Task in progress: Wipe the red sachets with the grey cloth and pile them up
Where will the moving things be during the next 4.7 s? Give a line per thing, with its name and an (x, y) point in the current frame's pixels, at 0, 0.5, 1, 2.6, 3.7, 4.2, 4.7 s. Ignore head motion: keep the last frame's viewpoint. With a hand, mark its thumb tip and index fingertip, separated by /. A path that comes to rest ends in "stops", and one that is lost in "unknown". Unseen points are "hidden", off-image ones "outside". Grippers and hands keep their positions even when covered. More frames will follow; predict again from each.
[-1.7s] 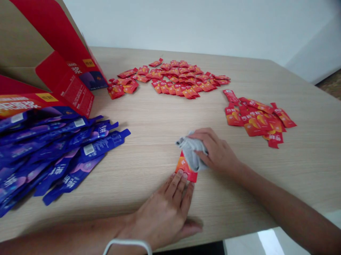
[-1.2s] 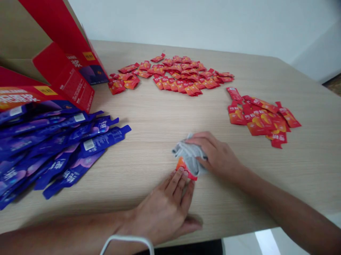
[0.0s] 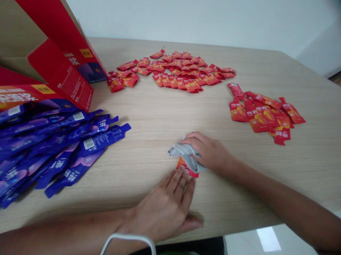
grey cloth: (186, 154) (180, 169) (207, 123) (220, 134) (215, 135) (214, 135) (210, 137)
red sachet: (189, 160) (190, 153) (192, 155) (245, 113) stops
left hand: (202, 226)/(193, 181) (203, 226)/(192, 182) (198, 211)/(195, 178) (207, 117)/(207, 106) (167, 87)/(162, 82) (166, 88)/(160, 80) (166, 89)/(162, 83)
right hand: (190, 152)/(181, 145) (187, 161)/(177, 155) (208, 120)/(206, 111) (223, 130)/(222, 115) (217, 129)/(213, 118) (216, 129)/(212, 119) (212, 131)/(206, 122)

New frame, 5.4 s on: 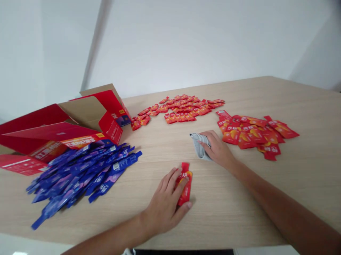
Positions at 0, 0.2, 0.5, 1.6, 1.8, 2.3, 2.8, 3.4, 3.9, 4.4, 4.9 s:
grey cloth: (201, 145) (200, 147) (196, 152) (185, 163) (176, 186) (183, 172) (184, 164) (184, 165) (184, 164) (181, 173) (175, 192)
red sachet: (184, 185) (182, 182) (181, 180) (177, 182) (176, 185) stops
left hand: (189, 207)/(189, 179) (188, 222)/(192, 196) (186, 228)/(189, 205) (188, 243)/(184, 211) (188, 247)/(185, 214) (188, 247)/(186, 216) outside/(185, 215) (185, 248)/(185, 215) (184, 245)/(186, 215) (184, 244)/(186, 215) (182, 243)/(186, 219)
right hand: (201, 142)/(199, 136) (199, 143)/(198, 137) (197, 149)/(193, 142) (186, 161)/(183, 154) (178, 186)/(174, 177) (184, 170)/(179, 162) (186, 161)/(183, 155) (186, 162)/(182, 155) (186, 162)/(183, 157) (184, 171)/(179, 165) (179, 186)/(172, 183)

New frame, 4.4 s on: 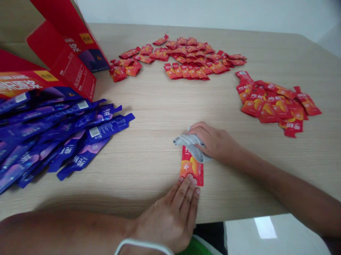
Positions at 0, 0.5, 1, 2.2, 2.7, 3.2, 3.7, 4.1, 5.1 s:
grey cloth: (191, 145) (184, 168) (182, 182) (279, 127) (259, 127) (231, 136) (217, 143) (214, 139) (226, 121)
red sachet: (192, 164) (192, 163) (192, 155) hidden (257, 100) (249, 102) stops
red sachet: (169, 71) (169, 71) (169, 71) (169, 71) (169, 71) (169, 71) (169, 68) (170, 76) (190, 122)
right hand: (194, 143)/(188, 136) (190, 160)/(181, 157) (192, 169)/(183, 165) (275, 129)/(292, 94) (255, 126)/(267, 98) (230, 133)/(230, 113) (218, 139)/(216, 123) (216, 133)/(214, 119) (230, 116)/(228, 104)

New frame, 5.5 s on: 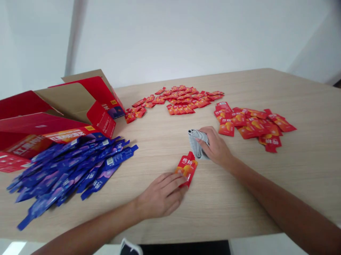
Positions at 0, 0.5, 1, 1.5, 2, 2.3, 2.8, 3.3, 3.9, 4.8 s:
grey cloth: (198, 143) (178, 181) (176, 179) (174, 178) (180, 165) (187, 153) (180, 168) (175, 176) (188, 149) (202, 133)
red sachet: (186, 169) (182, 167) (180, 168) (179, 167) (177, 171) (178, 169) (177, 170) (178, 168) (177, 169) (188, 167)
left hand: (180, 197)/(189, 188) (188, 212)/(188, 194) (190, 221)/(188, 195) (191, 222)/(187, 196) (192, 228)/(187, 194) (191, 226)/(187, 193) (191, 225)/(187, 193) (191, 226)/(186, 196) (191, 224)/(187, 192) (184, 185)/(185, 173)
right hand: (198, 139)/(197, 132) (182, 175)/(175, 168) (181, 170)/(174, 166) (182, 171)/(174, 166) (184, 164)/(176, 158) (190, 154)/(183, 148) (183, 166)/(176, 161) (182, 169)/(173, 165) (192, 150)/(184, 142) (203, 130)/(201, 123)

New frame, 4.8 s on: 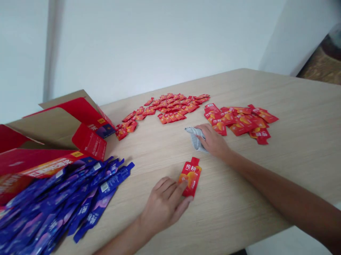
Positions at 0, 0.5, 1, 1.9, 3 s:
grey cloth: (197, 138) (197, 140) (197, 138) (201, 187) (213, 137)
red sachet: (190, 178) (190, 179) (204, 173) (205, 176) (210, 172)
left hand: (189, 198)/(188, 183) (200, 170)/(192, 160) (200, 192)/(205, 189) outside/(210, 211) (215, 229)/(211, 205)
right hand: (197, 135)/(194, 129) (197, 137)/(194, 131) (199, 137)/(195, 130) (205, 179)/(197, 175) (215, 134)/(212, 126)

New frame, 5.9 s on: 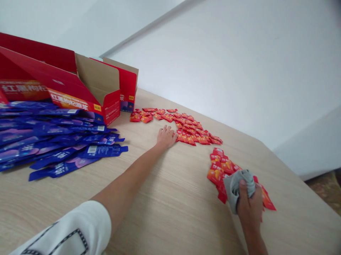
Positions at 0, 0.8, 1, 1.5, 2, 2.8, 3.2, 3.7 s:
grey cloth: (238, 188) (233, 189) (222, 191) (169, 186) (186, 179) (147, 214) (182, 180) (184, 179)
red sachet: (173, 135) (159, 192) (157, 202) (170, 221) (167, 225) (161, 206) (161, 199) (160, 196)
left hand: (177, 137)/(175, 132) (153, 212)/(155, 188) (142, 226)/(151, 197) (153, 250)/(157, 236) outside/(150, 241) outside/(148, 235) outside/(152, 220) outside/(152, 218)
right hand: (243, 182)/(244, 183) (235, 185)/(234, 181) (224, 184)/(225, 180) (175, 182)/(172, 174) (187, 177)/(187, 169) (161, 207)/(152, 194) (183, 178)/(183, 169) (186, 176)/(186, 170)

